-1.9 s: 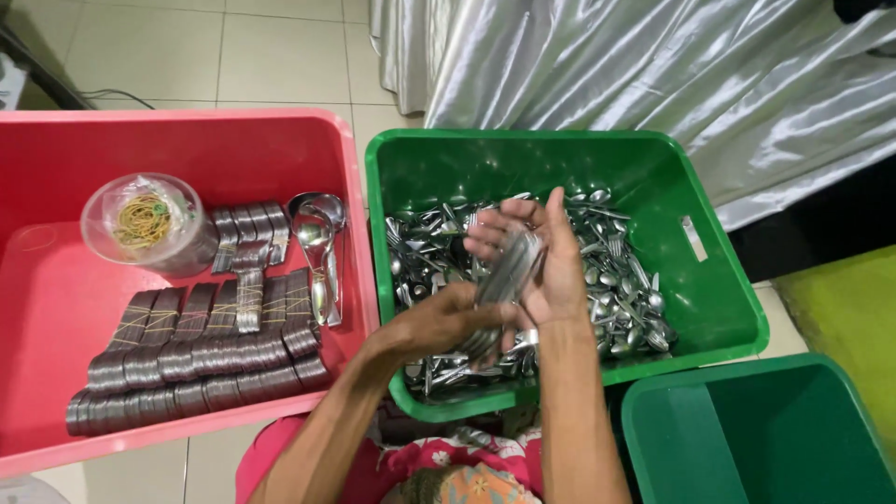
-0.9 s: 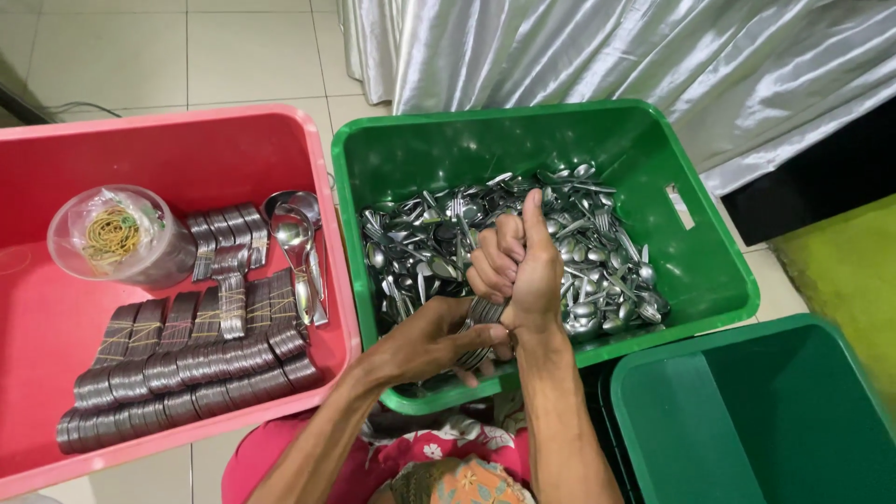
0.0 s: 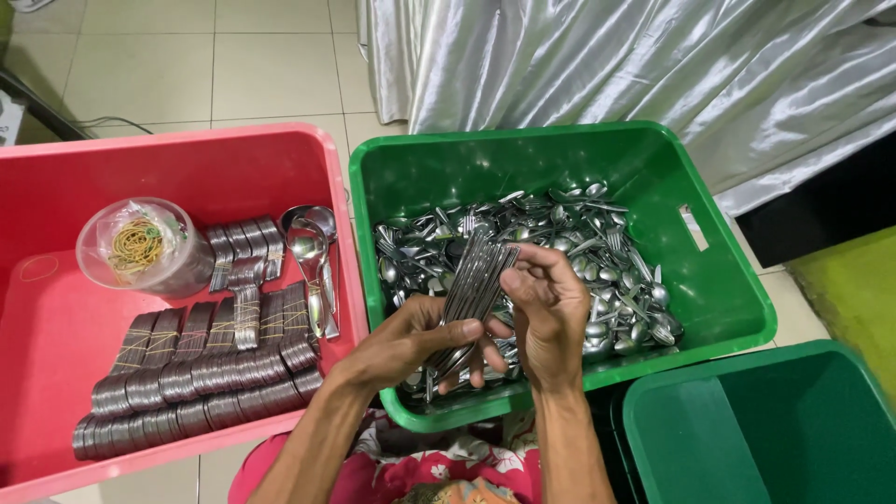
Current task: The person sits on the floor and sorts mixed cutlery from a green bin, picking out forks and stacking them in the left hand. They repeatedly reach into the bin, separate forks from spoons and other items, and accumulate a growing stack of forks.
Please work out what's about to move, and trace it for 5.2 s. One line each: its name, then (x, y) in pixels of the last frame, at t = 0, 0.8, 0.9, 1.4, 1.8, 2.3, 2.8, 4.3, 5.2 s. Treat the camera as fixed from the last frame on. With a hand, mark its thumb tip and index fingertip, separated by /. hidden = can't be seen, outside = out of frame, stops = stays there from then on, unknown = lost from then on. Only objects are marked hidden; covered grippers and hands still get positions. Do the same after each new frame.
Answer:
stack of steel cutlery: (469, 301) (472, 303) (471, 306) (472, 309) (473, 310) (472, 311) (473, 310) (469, 294) (447, 280)
left hand: (477, 326)/(493, 335) (475, 335)/(496, 345) (477, 337)/(496, 346) (478, 339)/(498, 351) (478, 340)/(497, 351) (479, 341)/(495, 357) (479, 331)/(495, 347) (469, 296)/(489, 332) (466, 289)/(474, 308)
right hand: (509, 272)/(517, 249) (514, 278)/(521, 253) (515, 277)/(522, 254) (512, 284)/(519, 262) (517, 279)/(519, 260) (511, 283)/(519, 256) (518, 274)/(517, 257) (514, 262)/(500, 247) (610, 246)/(590, 250)

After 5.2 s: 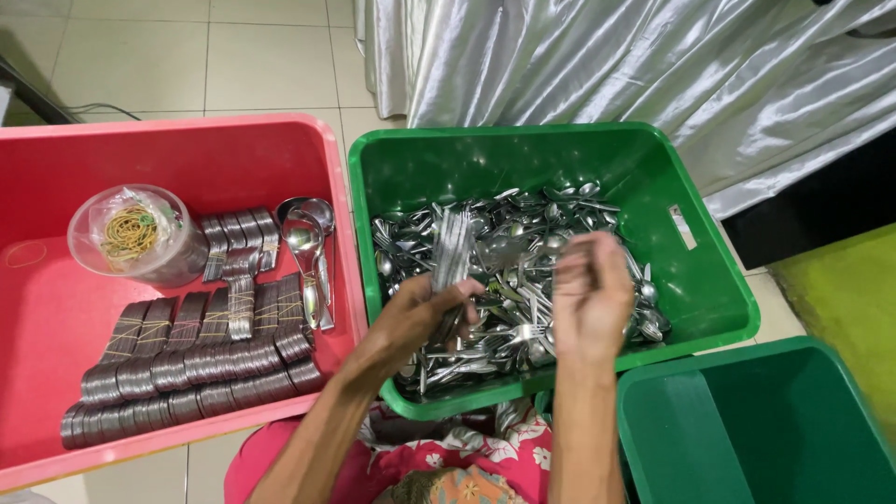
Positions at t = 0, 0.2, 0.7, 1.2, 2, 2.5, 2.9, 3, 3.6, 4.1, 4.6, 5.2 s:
stack of steel cutlery: (449, 273) (466, 277) (480, 321) (449, 273) (358, 250) (376, 246) (403, 238) (417, 241) (450, 289) (375, 232) (377, 222) (434, 247)
steel spoon: (521, 251) (621, 199) hidden hidden hidden hidden hidden hidden hidden hidden hidden hidden
steel spoon: hidden hidden hidden hidden hidden hidden (529, 248) (489, 275) hidden hidden hidden hidden
left hand: (468, 282)/(475, 300) (476, 299)/(475, 321) (495, 347)/(486, 377) (466, 296)/(474, 316) (386, 250)/(400, 240) (403, 253)/(418, 243) (426, 255)/(437, 247) (438, 257)/(447, 253) (476, 310)/(471, 332) (399, 231)/(425, 240) (406, 229)/(422, 232) (463, 253)/(457, 289)
right hand: (608, 243)/(589, 246) (625, 237)/(574, 233) (529, 223)/(516, 260) (557, 201)/(536, 201) (578, 260)/(572, 261) (541, 255)/(547, 266) (563, 207)/(568, 220) (516, 221)/(525, 228) (478, 161)/(476, 217) (434, 273)/(431, 278) (438, 279)/(438, 277) (461, 211)/(456, 232)

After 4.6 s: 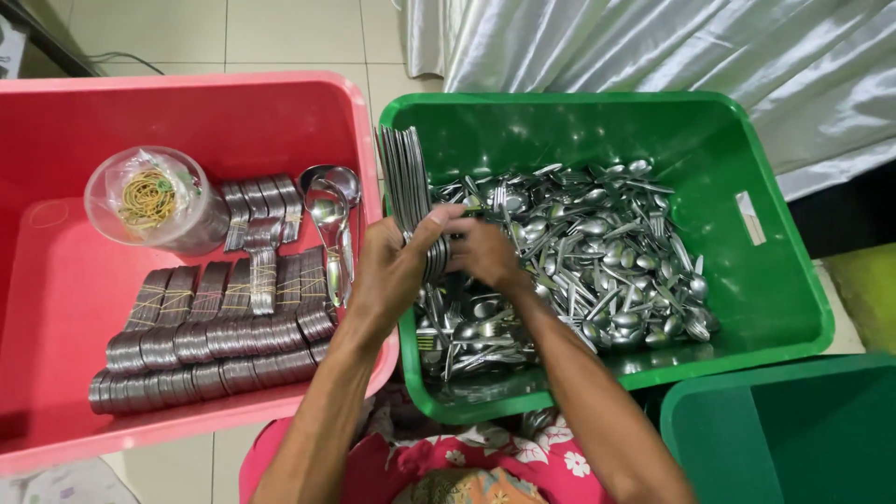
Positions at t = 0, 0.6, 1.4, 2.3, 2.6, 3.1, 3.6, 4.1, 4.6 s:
stack of steel cutlery: (412, 199) (476, 231) (503, 277) (414, 210) (413, 214) (424, 200) (488, 243) (440, 214) (439, 211)
steel spoon: hidden hidden hidden hidden hidden (521, 228) (513, 238) (599, 220) hidden
left hand: (444, 208)/(461, 211) (510, 239)/(500, 280) (527, 293)/(523, 314) (448, 218)/(470, 228) (448, 223)/(470, 233) (456, 226)/(469, 245) (513, 258)/(518, 278) (467, 239)/(479, 248) (471, 244)/(475, 269)
right hand: (470, 256)/(470, 254) (507, 189)/(500, 212) (531, 138)/(524, 197) (438, 277)/(424, 262) (454, 267)/(442, 258) (539, 198)/(553, 200) (515, 195)/(519, 198) (595, 197)/(613, 184) (447, 276)/(434, 263)

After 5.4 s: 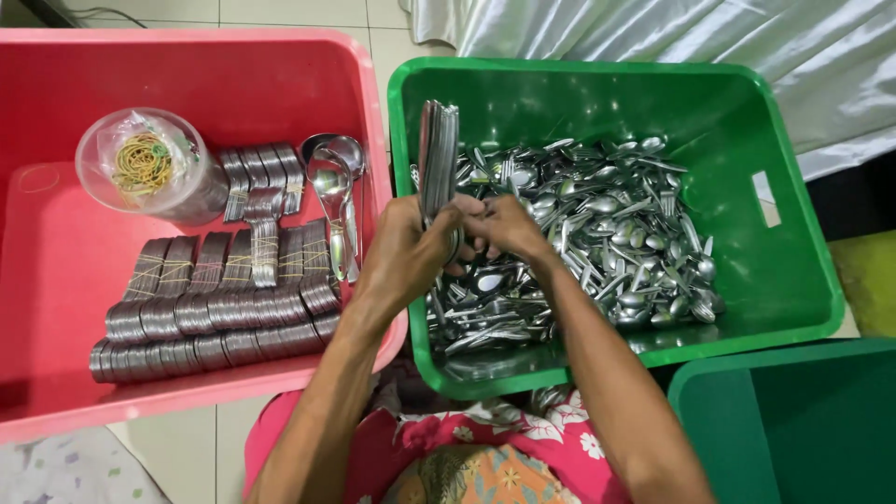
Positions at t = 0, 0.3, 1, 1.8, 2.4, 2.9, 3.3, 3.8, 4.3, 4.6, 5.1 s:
stack of steel cutlery: (438, 175) (432, 172) (490, 221) (454, 183) (442, 181) (454, 179) (452, 179) (457, 183) (429, 166) (408, 157) (405, 157)
left hand: (468, 202)/(476, 231) (458, 196)/(475, 198) (500, 245)/(495, 278) (469, 178)/(481, 207) (478, 184)/(491, 196) (489, 196)/(504, 206) (484, 196)/(499, 208) (489, 199)/(501, 210) (463, 179)/(477, 187) (443, 170)/(459, 178) (439, 169)/(456, 175)
right hand: (463, 218)/(470, 229) (536, 204)/(534, 211) (562, 143)/(500, 152) (448, 264)/(483, 171) (609, 260)/(615, 258) (667, 228)/(654, 223) (704, 216)/(721, 216) (556, 287)/(566, 287) (548, 227)/(557, 207) (510, 242)/(517, 202) (504, 195)/(507, 181)

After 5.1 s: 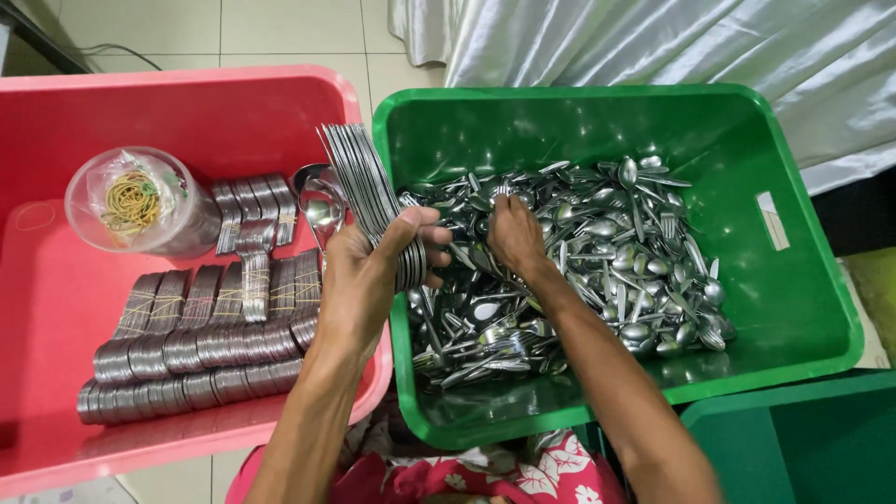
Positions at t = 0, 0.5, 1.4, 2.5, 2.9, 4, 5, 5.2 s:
stack of steel cutlery: (375, 203) (385, 203) (419, 220) (399, 224) (399, 225) (477, 244) (481, 265) (461, 248)
left hand: (410, 214)/(430, 217) (420, 214)/(438, 218) (449, 232)/(460, 252) (412, 217)/(437, 234) (430, 226)/(452, 238) (505, 266)/(507, 286) (503, 274)/(506, 307) (490, 264)/(494, 298)
right hand: (494, 220)/(497, 206) (481, 204)/(483, 201) (483, 209)/(476, 220) (415, 280)/(433, 232) (670, 280)/(691, 280) (510, 208)/(504, 223) (510, 219)/(504, 218) (549, 219)/(536, 221)

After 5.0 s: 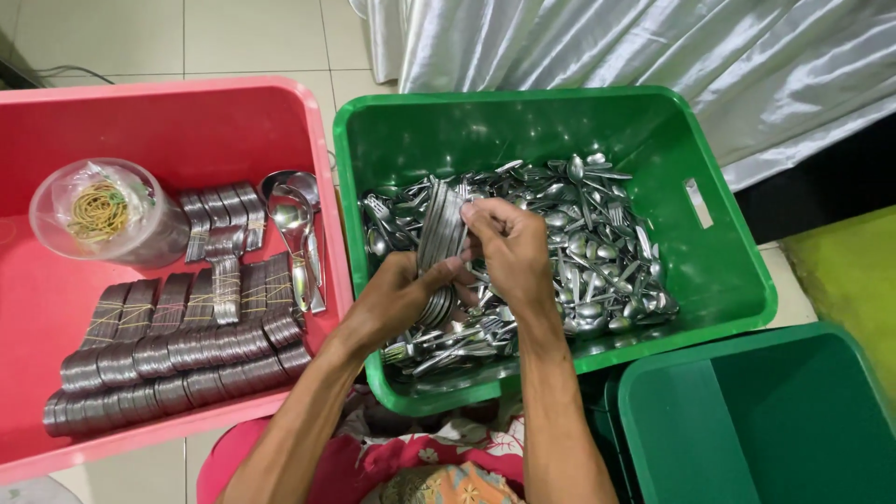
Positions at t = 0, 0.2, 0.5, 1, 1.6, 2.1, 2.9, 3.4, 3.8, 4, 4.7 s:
stack of steel cutlery: (440, 249) (421, 234) (392, 217) (396, 220) (396, 225) (422, 227) (468, 284) (433, 249) (443, 253) (443, 254) (443, 262)
steel fork: (463, 241) (468, 256) (536, 197) hidden hidden hidden hidden hidden hidden hidden hidden
left hand: (459, 256)/(464, 287) (448, 248)/(453, 279) (417, 229)/(433, 261) (414, 239)/(426, 277) (406, 250)/(422, 287) (433, 241)/(450, 258) (482, 315)/(477, 328) (450, 272)/(455, 295) (450, 287)/(468, 294) (453, 290)/(470, 296) (452, 299)/(467, 307)
right hand: (465, 208)/(459, 208) (500, 209)/(490, 212) (581, 202)/(579, 199) (638, 258)/(642, 265) (631, 271)/(638, 277) (607, 183)/(594, 184) (521, 155)/(511, 229) (458, 224)/(464, 188) (482, 227)/(488, 195) (484, 228)/(491, 204) (487, 233)/(488, 212)

